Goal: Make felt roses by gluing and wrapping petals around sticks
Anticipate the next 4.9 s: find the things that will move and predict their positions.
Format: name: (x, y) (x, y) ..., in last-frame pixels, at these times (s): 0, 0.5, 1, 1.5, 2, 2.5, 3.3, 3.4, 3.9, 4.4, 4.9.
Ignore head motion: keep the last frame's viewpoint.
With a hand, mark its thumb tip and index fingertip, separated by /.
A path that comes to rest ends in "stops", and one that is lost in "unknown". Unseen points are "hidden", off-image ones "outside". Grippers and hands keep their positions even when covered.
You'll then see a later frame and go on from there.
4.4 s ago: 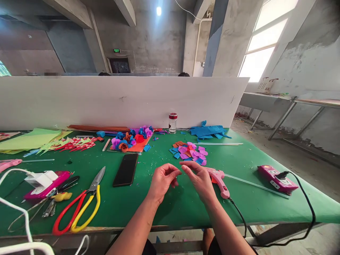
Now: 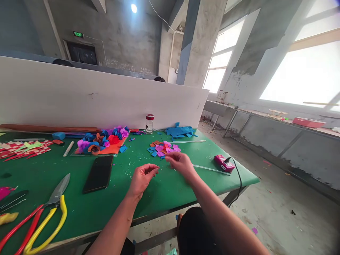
pink hot glue gun: (187, 168) (187, 168) (187, 168) (187, 168) (187, 168) (187, 168) (187, 168) (187, 168) (188, 167) (183, 176) (173, 180)
purple felt petal: hidden hidden (172, 148) (165, 162) (156, 172) (157, 175) (161, 177) (162, 178) (157, 181) (155, 184) (155, 184)
left hand: (160, 168)/(159, 169) (159, 167)/(157, 169) (160, 169)/(158, 172) (157, 163)/(154, 167) (157, 167)/(153, 174) (159, 169)/(155, 172) (163, 171)/(160, 176) (164, 172)/(161, 177) (157, 175)/(156, 182) (155, 179)/(154, 182) (154, 179)/(153, 184)
right hand: (166, 157)/(165, 157) (176, 151)/(176, 151) (171, 149)/(172, 146) (166, 159)/(167, 162) (155, 176)/(158, 176) (172, 187)/(176, 189) (188, 245)/(188, 247) (196, 182)/(196, 187) (191, 170)/(194, 175) (190, 172)/(181, 179) (175, 187)/(177, 189)

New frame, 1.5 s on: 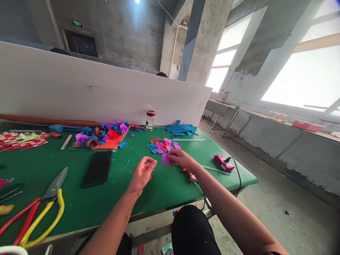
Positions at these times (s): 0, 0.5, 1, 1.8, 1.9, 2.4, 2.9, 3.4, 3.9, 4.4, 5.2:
pink hot glue gun: (191, 175) (191, 175) (191, 175) (191, 175) (191, 175) (189, 166) (183, 176) (170, 180) (166, 180) stops
purple felt petal: (165, 159) (157, 169) (158, 172) (162, 175) (162, 175) (157, 178) (155, 181) stops
left hand: (158, 160)/(154, 163) (158, 164)/(153, 171) (160, 166)/(155, 169) (164, 169)/(160, 173) (165, 169)/(161, 174) (158, 172)/(156, 179) (154, 176)/(153, 179) stops
right hand: (167, 156)/(167, 160) (155, 173)/(158, 173) (173, 185)/(176, 187) (187, 243)/(187, 245) (197, 180)/(196, 186) (192, 168)/(194, 173) (192, 170)/(182, 176) (176, 185)/(177, 186) (172, 187)/(170, 184) stops

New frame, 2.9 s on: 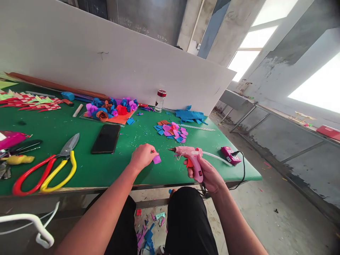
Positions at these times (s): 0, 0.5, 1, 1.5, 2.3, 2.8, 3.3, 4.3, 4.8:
pink hot glue gun: (191, 156) (177, 157) (172, 157) stops
right hand: (197, 154)/(185, 159) (178, 165)/(179, 167) (174, 167)/(172, 164) (173, 167)/(172, 164) (173, 167)/(173, 164) (174, 166)/(175, 166) (174, 166)/(174, 163) unknown

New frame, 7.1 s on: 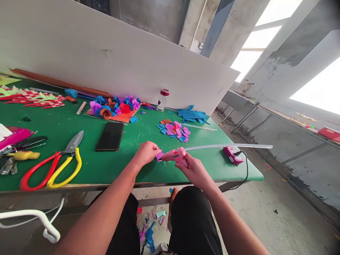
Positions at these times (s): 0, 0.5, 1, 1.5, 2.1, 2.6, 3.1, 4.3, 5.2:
pink hot glue gun: (177, 156) (178, 156) (178, 155) (177, 156) (187, 154) (194, 151) (192, 151) (195, 155) (195, 155)
purple felt petal: (159, 156) (160, 156) (159, 156) (159, 156) (160, 156) (166, 155) (165, 153) (177, 131) (171, 132)
left hand: (161, 152)/(157, 157) (160, 153)/(158, 157) (161, 153)/(158, 158) (161, 153)/(158, 157) (163, 152)/(158, 157) (167, 150)/(163, 153) (164, 147)/(159, 151) (167, 137)/(162, 141) (166, 142)/(161, 146)
right hand: (177, 163)/(177, 157) (178, 163)/(177, 156) (178, 163)/(177, 155) (176, 163)/(175, 154) (186, 158)/(184, 159) (195, 153)/(194, 160) (191, 150)/(194, 152) (182, 131)/(179, 138) (176, 132)/(172, 137)

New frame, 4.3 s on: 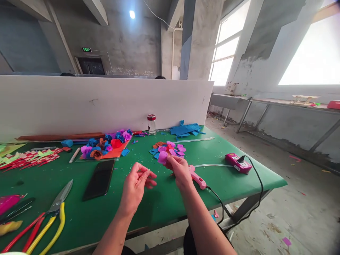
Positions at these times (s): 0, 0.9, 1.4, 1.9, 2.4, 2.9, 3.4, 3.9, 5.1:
purple felt petal: (163, 158) (154, 162) (154, 163) (153, 164) (152, 163) (158, 161) (158, 160) (160, 159) (157, 161)
left hand: (151, 169)/(148, 173) (151, 174)/(149, 179) (152, 175)/(150, 179) (153, 175)/(151, 181) (153, 175)/(151, 181) (136, 170)/(133, 167) (117, 170)/(107, 159) (117, 171)/(107, 158) (96, 179)/(93, 180)
right hand: (167, 156)/(167, 164) (159, 160)/(158, 166) (158, 161)/(158, 166) (157, 161)/(156, 166) (150, 170)/(151, 164) (151, 169)/(154, 164) (155, 168)/(157, 160) (156, 167)/(158, 159) (154, 169)/(157, 160)

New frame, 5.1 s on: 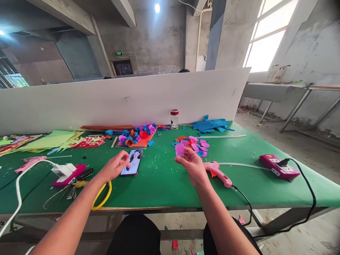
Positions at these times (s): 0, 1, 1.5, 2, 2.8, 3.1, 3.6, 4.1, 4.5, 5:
purple felt petal: (180, 149) (178, 151) (178, 151) (178, 152) (167, 153) stops
left hand: (130, 159)/(128, 159) (113, 153)/(116, 152) (113, 153)/(118, 152) (106, 155)/(108, 152) (119, 164)/(117, 171) (118, 161)/(122, 167) (128, 163)/(129, 169) (115, 169)/(117, 168) (113, 171)/(113, 172) (103, 176)/(107, 171)
right hand: (177, 156)/(180, 149) (175, 158)/(178, 150) (175, 158)/(179, 150) (175, 159)/(178, 151) (164, 159)/(168, 151) (165, 158)/(169, 151) stops

